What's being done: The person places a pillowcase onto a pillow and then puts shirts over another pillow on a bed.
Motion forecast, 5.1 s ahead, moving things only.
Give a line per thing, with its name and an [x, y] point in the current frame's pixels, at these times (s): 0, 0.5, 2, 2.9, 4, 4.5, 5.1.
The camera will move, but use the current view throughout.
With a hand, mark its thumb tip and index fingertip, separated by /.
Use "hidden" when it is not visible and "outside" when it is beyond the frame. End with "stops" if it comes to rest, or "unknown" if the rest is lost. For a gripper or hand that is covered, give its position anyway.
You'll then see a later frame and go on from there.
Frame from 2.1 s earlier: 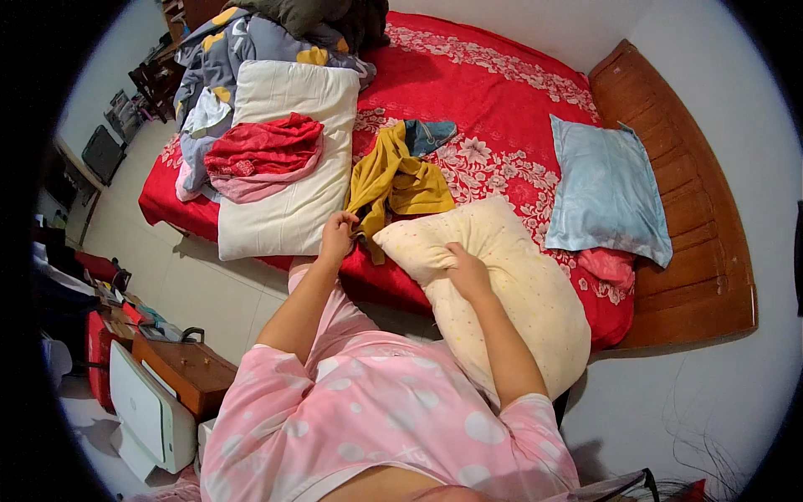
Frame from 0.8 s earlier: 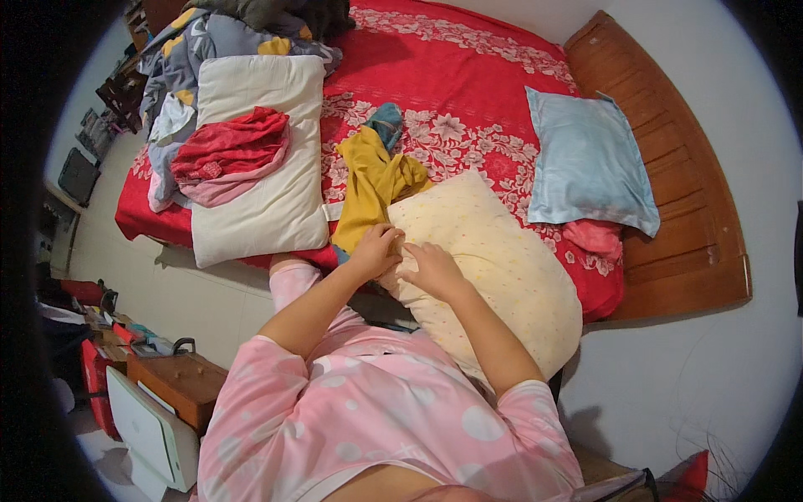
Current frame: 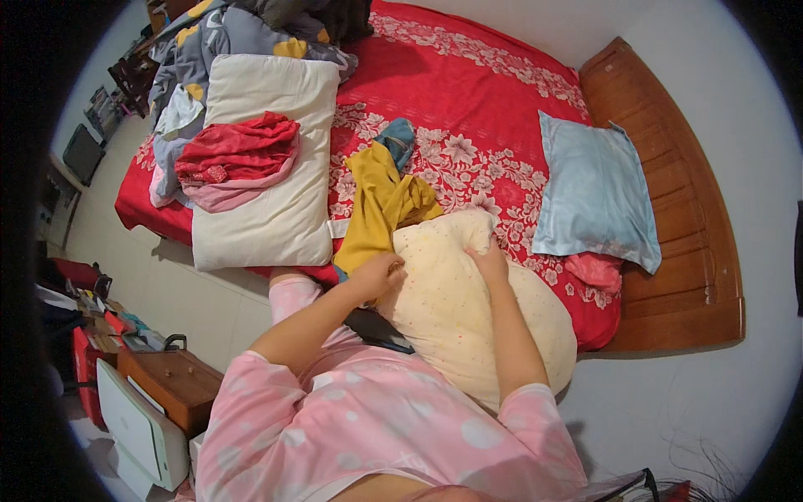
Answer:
cream dotted pillow: [470, 307] [472, 315] [488, 330] [469, 314] [490, 311] stops
yellow and blue pillowcase: [380, 201] [388, 191] [391, 220] [406, 211] [419, 208] [417, 209] [413, 197]
left hand: [400, 274]/[399, 259] [398, 212]/[395, 186] [462, 264]/[466, 259] [389, 251]/[397, 237] [410, 269]/[412, 254] [399, 266]/[399, 254] [396, 261]/[377, 229]
right hand: [464, 252]/[487, 238] [452, 264]/[476, 234] [440, 261]/[458, 231] [491, 246]/[498, 240] [436, 286]/[448, 256] [418, 299]/[414, 270] [465, 258]/[460, 239]

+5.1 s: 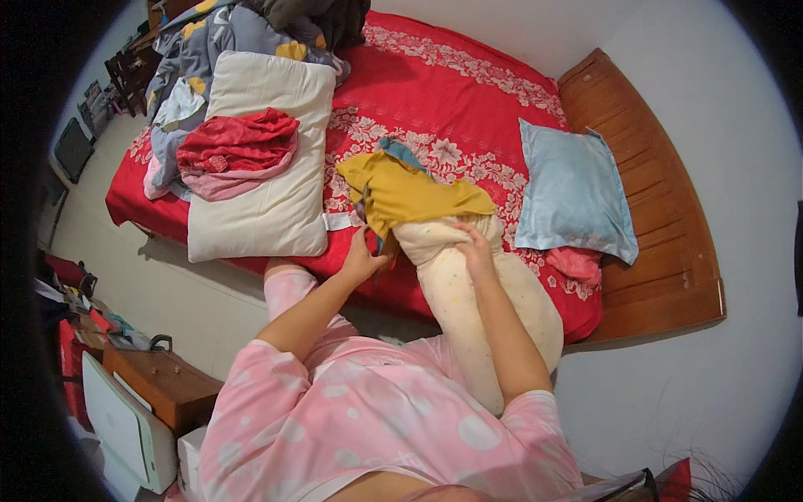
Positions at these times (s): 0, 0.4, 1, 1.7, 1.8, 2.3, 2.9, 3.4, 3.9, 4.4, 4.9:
cream dotted pillow: [479, 301] [454, 270] [453, 287] [463, 291] [463, 294] [440, 288] [433, 297] [435, 313] [425, 306] [446, 322] [441, 321]
yellow and blue pillowcase: [404, 192] [403, 139] [379, 176] [382, 199] [381, 199] [363, 203] [371, 191] [359, 192] [352, 188] [375, 209] [370, 211]
left hand: [387, 254]/[369, 224] [401, 245]/[399, 240] [372, 223]/[364, 212] [395, 269]/[392, 265] [396, 277]/[391, 271] [369, 284]/[366, 273] [369, 229]/[366, 221] [388, 211]/[395, 200] [382, 202]/[386, 191] [445, 238]/[446, 233] [437, 233]/[434, 230]
right hand: [453, 248]/[448, 230] [473, 196]/[476, 177] [408, 230]/[408, 213] [404, 232]/[413, 221] [404, 236]/[412, 224] [456, 223]/[464, 208] [449, 254]/[449, 238] [421, 273]/[417, 256] [403, 252]/[415, 225] [400, 268]/[401, 249] [421, 253]/[422, 249]

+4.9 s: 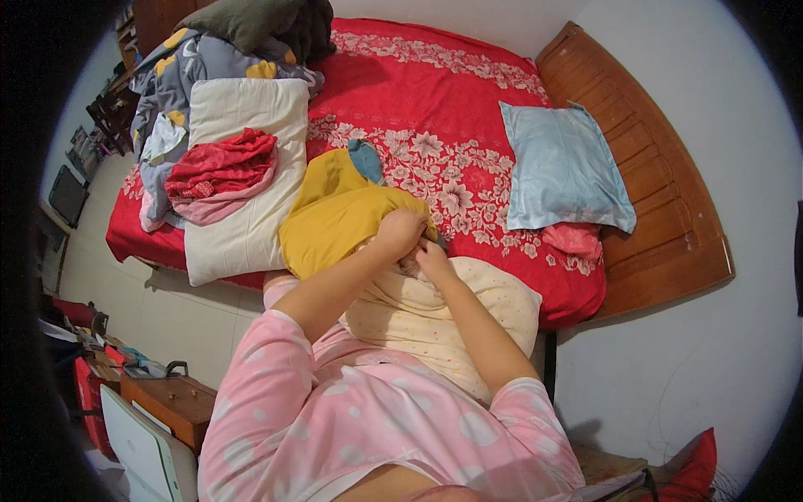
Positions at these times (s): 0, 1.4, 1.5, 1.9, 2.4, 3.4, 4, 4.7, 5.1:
cream dotted pillow: [437, 314] [445, 295] [440, 286] [435, 283] [430, 289] [419, 296] [417, 292] [418, 297] [416, 299]
yellow and blue pillowcase: [349, 216] [415, 184] [395, 172] [395, 172] [395, 172] [414, 175] [414, 174] [420, 177] [448, 176]
left hand: [418, 227]/[415, 225] [471, 262]/[478, 250] [461, 275]/[472, 253] [401, 340]/[434, 304] [391, 263]/[399, 256] [422, 217]/[423, 202] [449, 236]/[452, 233] [459, 243]/[470, 224] [440, 209]/[448, 199]
right hand: [407, 250]/[408, 245] [530, 177]/[538, 172] [521, 204]/[528, 203] [478, 252]/[480, 261] [499, 292]/[500, 290] [422, 258]/[424, 244] [469, 214]/[470, 209] [460, 249]/[460, 246] [451, 254]/[452, 255]

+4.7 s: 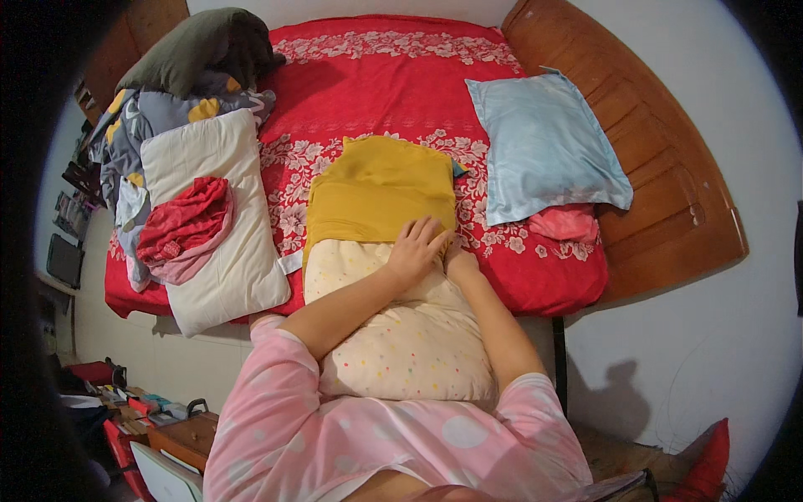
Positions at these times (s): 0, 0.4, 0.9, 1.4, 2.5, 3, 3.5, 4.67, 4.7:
cream dotted pillow: [401, 320] [400, 322] [393, 320] [388, 327] [389, 337] [385, 333] [386, 331] [439, 327] [438, 326]
yellow and blue pillowcase: [381, 193] [405, 195] [399, 204] [364, 222] [364, 229] [364, 226] [369, 226] [387, 201] [387, 203]
left hand: [440, 255]/[450, 233] [413, 221]/[421, 208] [366, 229]/[368, 210] [367, 271]/[364, 260] [344, 281]/[334, 274] [343, 276]/[330, 266] [333, 283]/[316, 273] [448, 316]/[459, 284] [442, 313]/[452, 286]
right hand: [449, 253]/[449, 249] [432, 269]/[434, 270] [446, 272]/[446, 261] [400, 256]/[397, 249] [396, 265]/[397, 267] [399, 261]/[399, 261] [406, 262]/[406, 259] [433, 257]/[450, 207] [431, 258]/[448, 207]

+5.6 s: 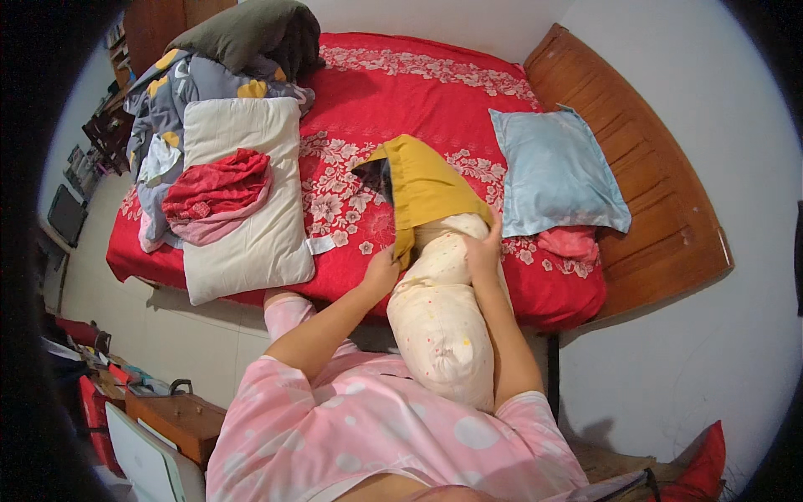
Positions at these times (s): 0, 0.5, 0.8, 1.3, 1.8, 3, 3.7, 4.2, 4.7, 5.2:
cream dotted pillow: [442, 307] [468, 304] [429, 305] [426, 309] [422, 316] [428, 330] [428, 338] [435, 329] [442, 284] [465, 296]
yellow and blue pillowcase: [424, 188] [450, 179] [396, 193] [387, 201] [383, 212] [384, 227] [382, 234] [384, 232] [404, 186] [431, 173]
left hand: [398, 260]/[407, 244] [440, 279]/[447, 275] [395, 282]/[392, 265] [360, 241]/[366, 223] [387, 264]/[401, 261] [379, 281]/[387, 281] [392, 289]/[387, 297] [404, 300]/[388, 284] [400, 254]/[396, 246] [407, 243]/[398, 229]
right hand: [466, 232]/[499, 207] [513, 201]/[546, 188] [435, 232]/[460, 205] [396, 248]/[412, 213] [398, 254]/[417, 217] [430, 259]/[435, 262] [435, 267]/[441, 270] [466, 271]/[467, 271] [500, 186]/[499, 180] [435, 251]/[440, 240]

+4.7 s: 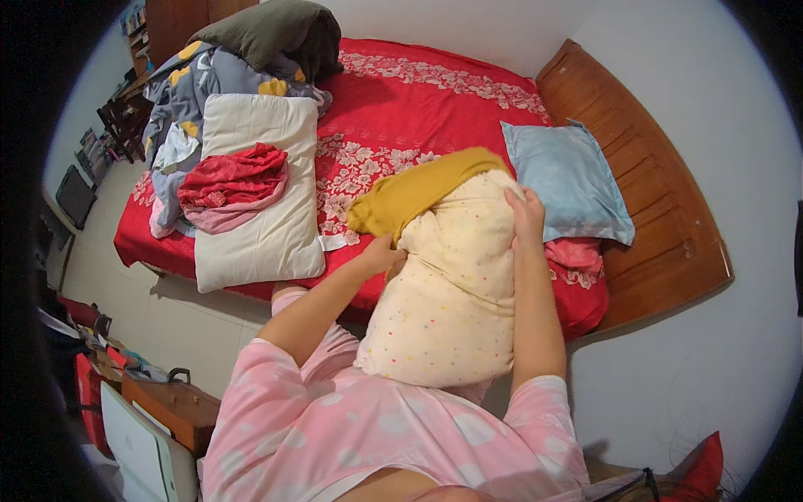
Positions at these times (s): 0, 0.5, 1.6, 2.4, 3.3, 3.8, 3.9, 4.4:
cream dotted pillow: [449, 286] [471, 299] [470, 301] [467, 316] [462, 312] [466, 328] [463, 325] [410, 315]
yellow and blue pillowcase: [417, 191] [443, 180] [433, 174] [432, 194] [409, 208] [420, 219] [419, 219] [362, 216]
left hand: [409, 257]/[405, 249] [417, 245]/[408, 232] [428, 215]/[422, 208] [437, 254]/[436, 250] [415, 269]/[405, 270] [413, 274]/[407, 263] [414, 267]/[408, 245] [343, 241]/[337, 249]
right hand: [509, 194]/[508, 188] [444, 254]/[449, 244] [425, 287]/[440, 242] [436, 285]/[449, 254] [456, 229]/[449, 222] [462, 289]/[448, 291] [449, 278]/[437, 279] [437, 238]/[435, 233]

